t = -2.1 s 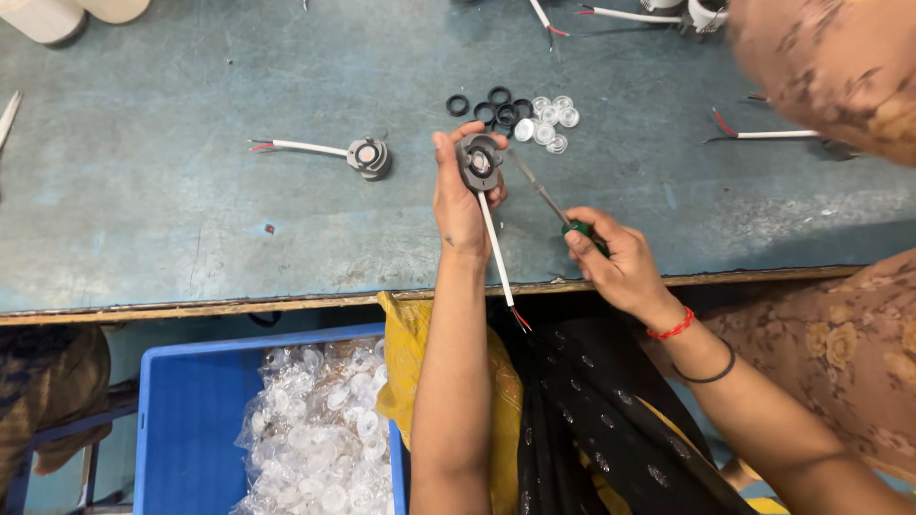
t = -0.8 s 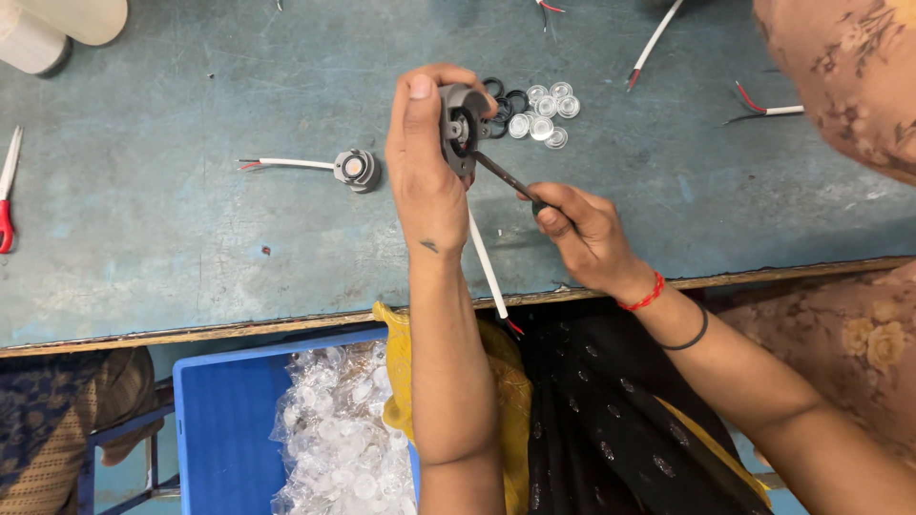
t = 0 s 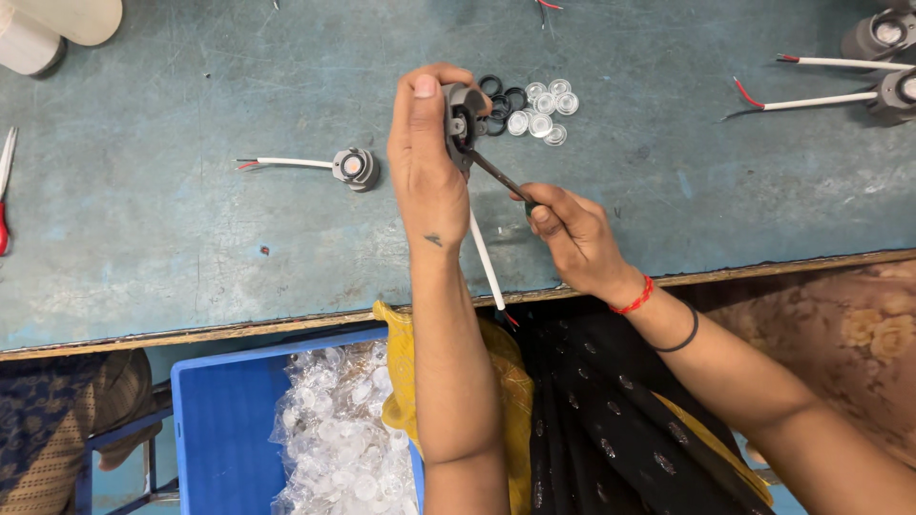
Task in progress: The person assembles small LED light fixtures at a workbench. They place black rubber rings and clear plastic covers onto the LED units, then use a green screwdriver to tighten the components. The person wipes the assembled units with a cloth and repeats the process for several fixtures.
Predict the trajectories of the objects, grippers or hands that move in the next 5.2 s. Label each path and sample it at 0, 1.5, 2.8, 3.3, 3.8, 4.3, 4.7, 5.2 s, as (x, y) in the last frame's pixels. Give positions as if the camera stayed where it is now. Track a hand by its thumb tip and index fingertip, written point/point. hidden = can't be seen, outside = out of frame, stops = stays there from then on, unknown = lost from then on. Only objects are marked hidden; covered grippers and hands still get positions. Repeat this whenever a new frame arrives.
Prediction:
gray LED fixture with white cable: (461, 126) (479, 131) (503, 130) (467, 132) (466, 133) (484, 133) (491, 139) (463, 138)
green-handled screwdriver: (525, 199) (541, 205) (557, 172) (542, 205) (538, 204) (534, 204) (534, 207) (542, 214)
left hand: (426, 86)/(469, 86) (437, 95)/(481, 89) (457, 96)/(503, 90) (429, 108)/(461, 85) (427, 106)/(461, 83) (453, 106)/(486, 91) (463, 116)/(493, 102) (424, 117)/(463, 96)
right hand: (533, 212)/(517, 198) (549, 213)/(531, 207) (567, 188)/(546, 178) (545, 217)/(532, 201) (538, 213)/(527, 197) (537, 216)/(523, 204) (539, 220)/(522, 209) (548, 226)/(529, 212)

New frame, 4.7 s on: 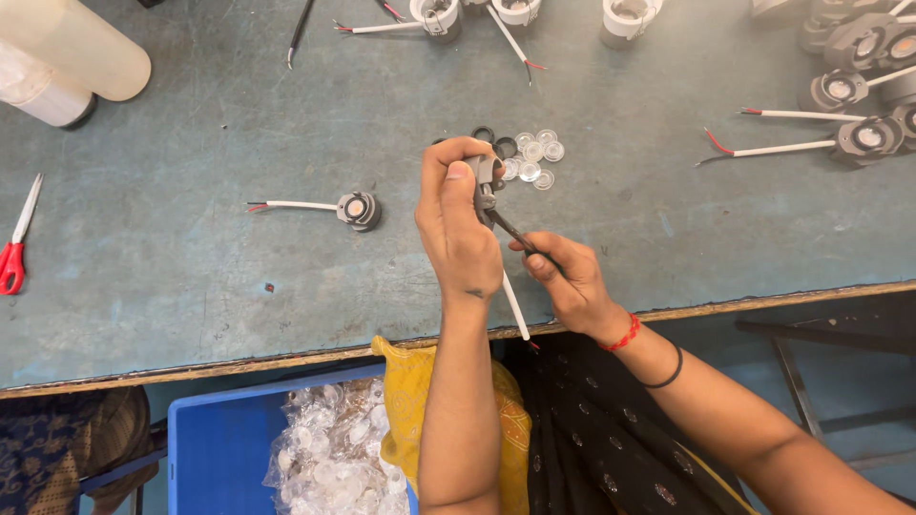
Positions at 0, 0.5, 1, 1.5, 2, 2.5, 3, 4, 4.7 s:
gray LED fixture with white cable: (484, 186) (458, 185) (466, 186) (465, 189) (474, 189) (491, 191) (458, 192) (480, 192) (479, 189)
left hand: (457, 166)/(485, 153) (422, 167)/(458, 148) (429, 162)/(463, 146) (431, 165)/(465, 150) (442, 167)/(472, 151) (458, 172)/(484, 155) (422, 173)/(455, 152) (450, 184)/(472, 162) (455, 183)/(474, 162)

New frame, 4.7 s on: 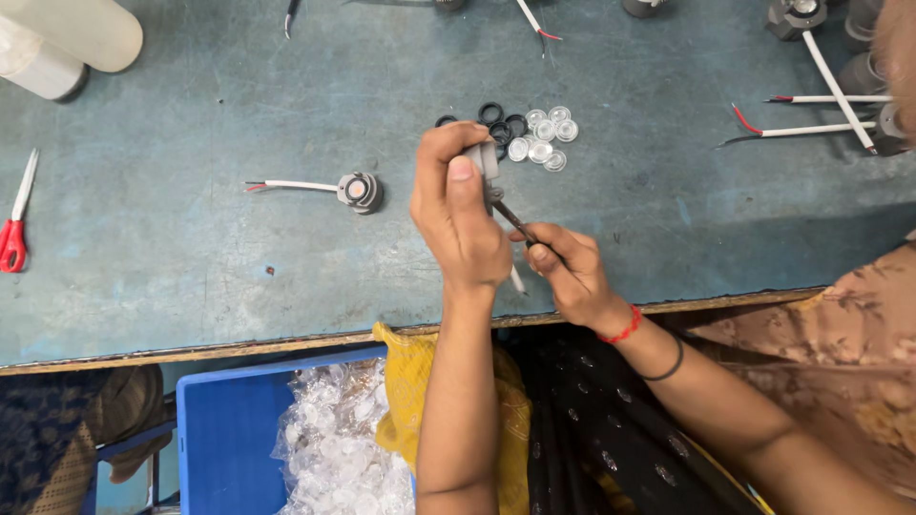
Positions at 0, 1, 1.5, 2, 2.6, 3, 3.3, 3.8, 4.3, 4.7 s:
gray LED fixture with white cable: (485, 172) (485, 173) (437, 178) (475, 183) (502, 179) (502, 175) (543, 192) (541, 173) (537, 174) (529, 175)
green-handled screwdriver: (530, 239) (530, 236) (606, 212) (678, 182) stops
left hand: (460, 165)/(480, 141) (458, 163)/(476, 139) (390, 151)/(438, 139) (435, 142)/(485, 143) (461, 137)/(515, 141) (477, 134)/(519, 134) (552, 141)/(556, 136) (511, 130)/(549, 141) (510, 132)/(546, 145) (499, 132)/(539, 144)
right hand: (535, 250)/(517, 236) (537, 249)/(516, 235) (604, 226)/(611, 192) (628, 193)/(626, 171) (510, 205)/(509, 185) (554, 180)/(549, 159) (568, 167)/(544, 162) (545, 198)/(546, 177) (544, 196)/(546, 184) (538, 195)/(536, 165)

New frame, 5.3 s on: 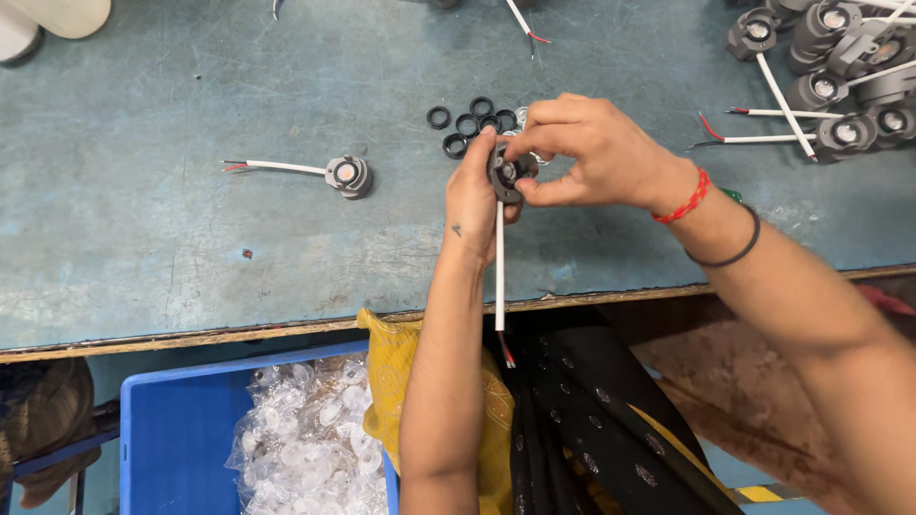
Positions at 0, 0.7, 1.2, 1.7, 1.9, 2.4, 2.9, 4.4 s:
gray LED fixture with white cable: (510, 173) (495, 162) (473, 158) (478, 158) (479, 161) (474, 180) (460, 165) (460, 170)
green-handled screwdriver: (661, 176) (650, 195) (568, 236) (566, 236) (570, 235) (570, 228) (551, 223) (512, 231)
left hand: (484, 129)/(519, 145) (470, 123)/(511, 125) (439, 127)/(477, 122) (445, 124)/(481, 121) (449, 124)/(487, 123) (454, 141)/(485, 158) (433, 131)/(463, 144) (421, 113)/(466, 138)
right hand: (523, 181)/(514, 156) (664, 226)/(665, 205) (567, 264)/(567, 226) (564, 262)/(565, 222) (571, 261)/(569, 223) (567, 246)/(560, 216) (543, 240)/(538, 213) (505, 246)/(499, 222)

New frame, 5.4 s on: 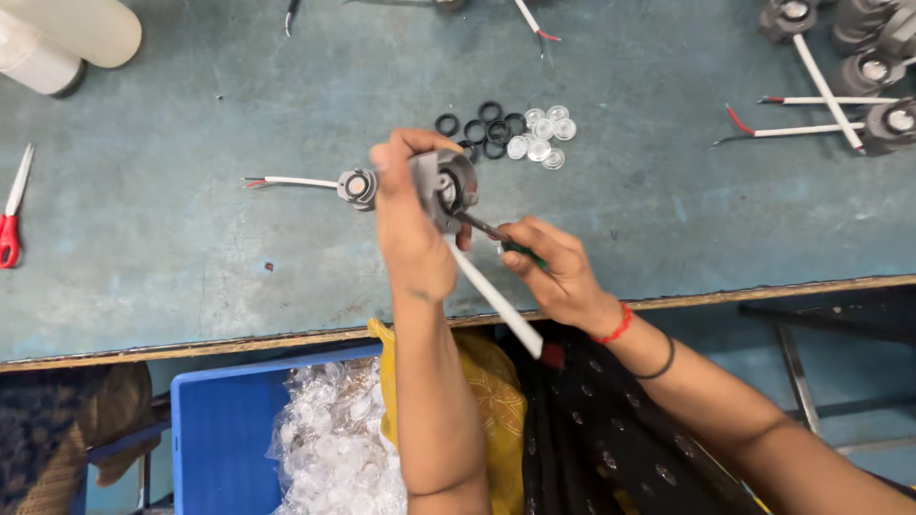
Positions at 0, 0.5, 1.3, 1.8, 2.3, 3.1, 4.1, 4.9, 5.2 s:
gray LED fixture with white cable: (445, 190) (477, 181) (502, 179) (521, 176) (514, 171) (529, 190) (521, 179) (471, 163) (481, 166)
green-handled screwdriver: (505, 240) (500, 233) (678, 174) (678, 174) (678, 174) (678, 174) (678, 174) (651, 210) (616, 237)
left hand: (372, 144)/(449, 143) (421, 140)/(476, 155) (449, 138)/(513, 155) (477, 134)/(529, 154) (470, 132)/(518, 147) (484, 140)/(543, 161) (487, 142)/(534, 143) (437, 133)/(489, 127) (448, 130)/(501, 129)
right hand: (505, 257)/(497, 235) (508, 246)/(498, 226) (606, 185)/(605, 155) (528, 197)/(531, 160) (520, 191)/(519, 161) (532, 228)/(541, 198) (581, 195)/(577, 173) (676, 238)/(672, 213) (628, 258)/(617, 226)

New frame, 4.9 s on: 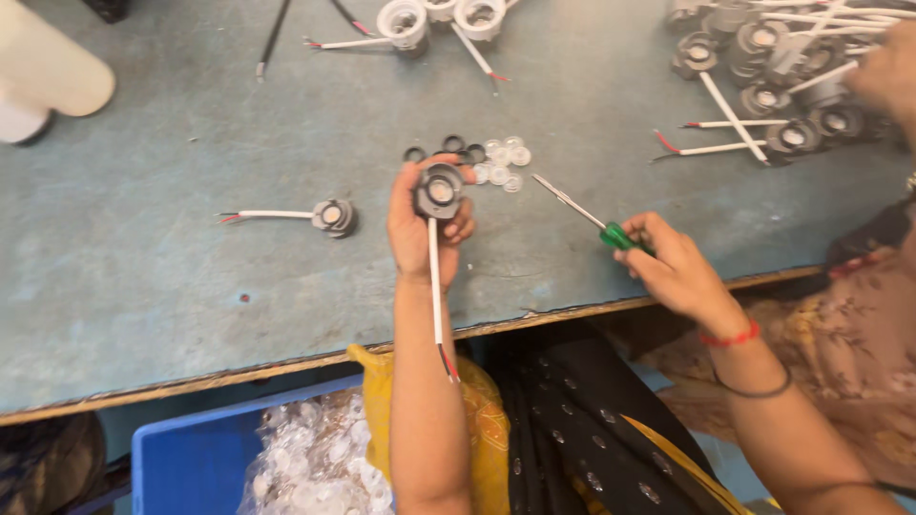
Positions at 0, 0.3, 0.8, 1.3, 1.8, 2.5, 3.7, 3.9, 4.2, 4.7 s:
gray LED fixture with white cable: (438, 192) (447, 193) (461, 198) (458, 197) (430, 190) (445, 218) (411, 210) (410, 215) (436, 230) (433, 212)
green-handled screwdriver: (604, 227) (574, 252) (560, 261) (556, 252) (516, 242) (484, 264) (482, 270) (477, 268) (475, 255) (475, 255)
left hand: (405, 166)/(452, 159) (415, 163)/(463, 161) (433, 165)/(477, 167) (427, 166)/(472, 170) (388, 163)/(438, 160) (408, 170)/(455, 189) (377, 198)/(414, 180) (379, 188)/(418, 174) (406, 203)/(443, 191) (404, 197)/(443, 184)
right hand: (629, 252)/(622, 230) (587, 271)/(574, 243) (565, 279)/(556, 248) (566, 269)/(555, 237) (520, 264)/(512, 231) (483, 281)/(477, 252) (485, 294)/(479, 255) (479, 292)/(473, 254) (474, 276)/(467, 243) (474, 275)/(465, 242)

